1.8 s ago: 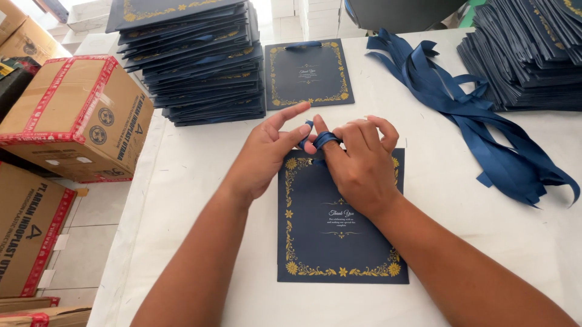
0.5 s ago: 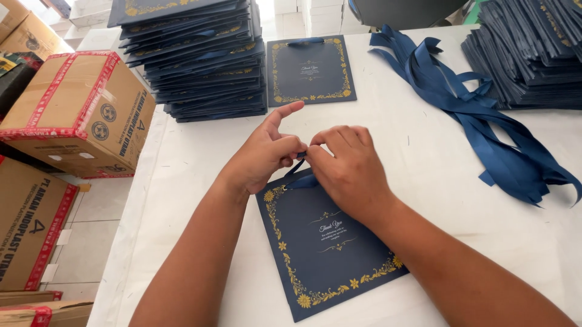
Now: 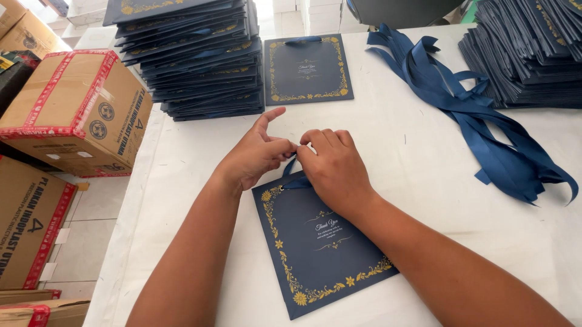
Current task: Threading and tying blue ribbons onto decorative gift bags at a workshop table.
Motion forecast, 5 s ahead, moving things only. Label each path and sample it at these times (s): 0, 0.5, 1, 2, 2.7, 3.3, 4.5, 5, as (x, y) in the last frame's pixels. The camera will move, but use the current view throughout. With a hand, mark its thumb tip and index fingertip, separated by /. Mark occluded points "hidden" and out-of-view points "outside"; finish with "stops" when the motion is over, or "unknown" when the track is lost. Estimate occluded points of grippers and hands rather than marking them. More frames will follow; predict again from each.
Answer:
navy gift bag with gold border: (327, 233) (327, 227) (330, 224) (337, 219) (338, 220) (338, 220) (345, 223) (347, 229)
blue satin ribbon: (293, 165) (295, 162) (304, 157) (316, 151) (323, 150) (315, 147) (320, 147) (321, 148)
left hand: (292, 153)/(283, 115) (294, 153)/(284, 110) (302, 155)/(301, 97) (309, 148)/(305, 89) (320, 143)/(320, 133) (305, 130)/(310, 129) (313, 129)/(316, 127) (314, 128)/(316, 125)
right hand: (303, 152)/(304, 157) (304, 153)/(308, 156) (314, 153)/(312, 157) (318, 143)/(315, 137) (325, 137)/(327, 135) (320, 139)/(315, 139) (325, 131)/(319, 139) (324, 138)/(318, 140)

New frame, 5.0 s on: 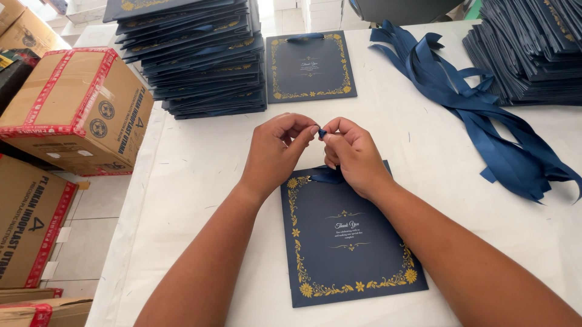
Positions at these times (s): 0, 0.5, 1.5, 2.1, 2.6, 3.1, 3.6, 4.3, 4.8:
navy gift bag with gold border: (349, 230) (349, 233) (344, 235) (344, 235) (344, 235) (344, 235) (344, 235) (352, 231) (367, 277)
blue satin ribbon: (323, 147) (323, 153) (322, 162) (324, 158) (324, 165) (323, 163) (325, 156) (354, 135) outside
left hand: (315, 127)/(318, 124) (322, 141)/(321, 120) (320, 145)/(326, 141) (322, 146)/(328, 143) (324, 149)/(329, 146) (323, 148)/(329, 146) (325, 148)/(331, 148) (314, 176)/(310, 175) outside
right hand: (326, 137)/(320, 140) (323, 129)/(322, 127) (330, 137)/(332, 133) (339, 125)/(335, 132) (330, 141)/(333, 136) (335, 139)/(339, 138) (344, 121)/(342, 137) (366, 100)/(371, 100) (419, 266)/(393, 244)

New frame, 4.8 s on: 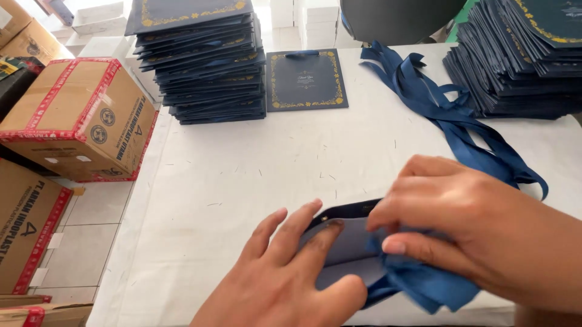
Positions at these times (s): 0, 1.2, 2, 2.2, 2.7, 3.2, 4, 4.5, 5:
navy gift bag with gold border: (355, 254) (396, 255) (371, 240) (369, 252) (367, 252) (362, 199) (327, 219) (325, 207) (331, 211)
blue satin ribbon: (423, 280) (370, 205) (377, 266) (377, 266) (377, 266) hidden hidden hidden hidden
blue satin ribbon: hidden hidden hidden hidden hidden hidden (435, 99) (442, 74) (349, 173)
left hand: (340, 291)/(332, 294) outside/(326, 320) (350, 294)/(339, 271) (346, 264)/(363, 232) (329, 239)/(333, 223) (273, 170)/(306, 150) (366, 216)/(366, 175) (360, 224)/(364, 191) (341, 190)/(327, 181)
right hand: (394, 229)/(374, 217) outside/(360, 287) (421, 292)/(396, 235) (404, 262)/(394, 234) (420, 241)/(439, 171) (420, 251)/(393, 215) (426, 115)/(435, 109) (448, 85)/(452, 89) (367, 167)/(374, 162)

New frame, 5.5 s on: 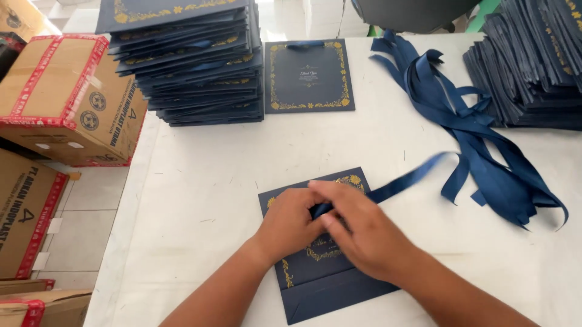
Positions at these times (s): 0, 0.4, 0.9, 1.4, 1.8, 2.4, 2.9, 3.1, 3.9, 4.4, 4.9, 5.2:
navy gift bag with gold border: (326, 245) (326, 245) (326, 245) (326, 245) (326, 245) (326, 245) (326, 245) (326, 245) (326, 245) (326, 245) (329, 248) (331, 270)
blue satin ribbon: (396, 186) (410, 178) (407, 172) (407, 168) (406, 167) (407, 168) (406, 166) (405, 167) (408, 170) (409, 168) (409, 162) (405, 170)
left hand: (328, 212)/(320, 219) (332, 193)/(329, 203) (330, 190)/(327, 174) (331, 193)/(332, 187) (329, 189)/(330, 188) (330, 194)/(334, 185) (332, 195)/(335, 187) (331, 197)/(336, 192) (325, 196)/(332, 195) (330, 195)/(335, 192) (323, 201)/(324, 172) (310, 211)/(324, 204)
right hand: (332, 208)/(320, 178) (335, 209)/(331, 185) (341, 196)/(340, 193) (342, 190)/(338, 186) (339, 193)/(338, 189) (340, 191)/(337, 194) (340, 194)/(338, 192) (341, 194)/(339, 194) (338, 199)/(333, 196) (339, 195)/(336, 195) (348, 193)/(349, 191) (334, 209)/(340, 214)

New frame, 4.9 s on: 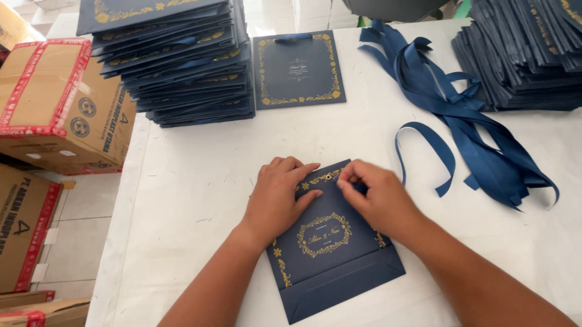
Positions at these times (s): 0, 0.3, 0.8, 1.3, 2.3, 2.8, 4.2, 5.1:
navy gift bag with gold border: (326, 240) (328, 261) (331, 268) (335, 270) (336, 265) (412, 249) stops
blue satin ribbon: (400, 150) (397, 158) (394, 163) (392, 165) (395, 170) (340, 185) (317, 196) (350, 195)
left hand: (317, 193)/(317, 165) (304, 204)/(318, 197) (314, 210)/(320, 203) (320, 215)/(321, 206) (277, 157)/(271, 129) (331, 198)/(322, 191) (323, 194)/(341, 162) (333, 188)/(330, 174)
right hand: (342, 184)/(343, 182) (329, 201)/(335, 206) (328, 206)/(335, 211) (327, 208)/(334, 213) (324, 213)/(327, 182) (328, 199)/(324, 195) (329, 209)/(323, 198) (335, 196)/(334, 184)

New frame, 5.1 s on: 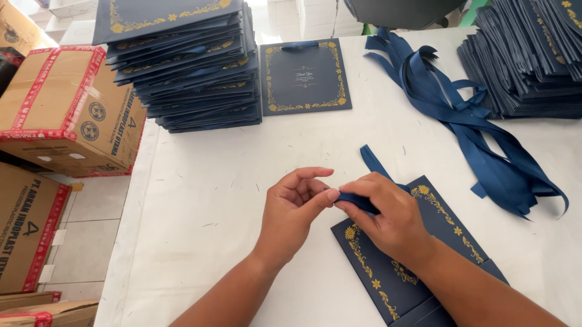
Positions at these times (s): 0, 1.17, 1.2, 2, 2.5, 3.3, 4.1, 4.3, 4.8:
navy gift bag with gold border: (416, 256) (416, 256) (416, 256) (416, 256) (416, 256) (416, 256) (396, 232) (395, 229) (385, 228)
blue satin ribbon: (356, 200) (361, 198) (362, 198) (364, 201) (365, 200) (367, 200) (430, 222) (400, 194) (382, 173)
left hand: (339, 193)/(336, 179) (331, 195)/(337, 192) (331, 196)/(337, 193) (325, 198)/(334, 197) (334, 194)/(339, 195) (340, 191)/(343, 197) (344, 212)/(337, 193) (340, 206)/(337, 188) (344, 210)/(338, 190)
right hand: (341, 201)/(340, 189) (345, 192)/(340, 192) (345, 193)/(340, 193) (340, 195)/(338, 198) (341, 194)/(340, 194) (347, 194)/(345, 194) outside (392, 257)/(400, 267) (352, 199)/(357, 201)

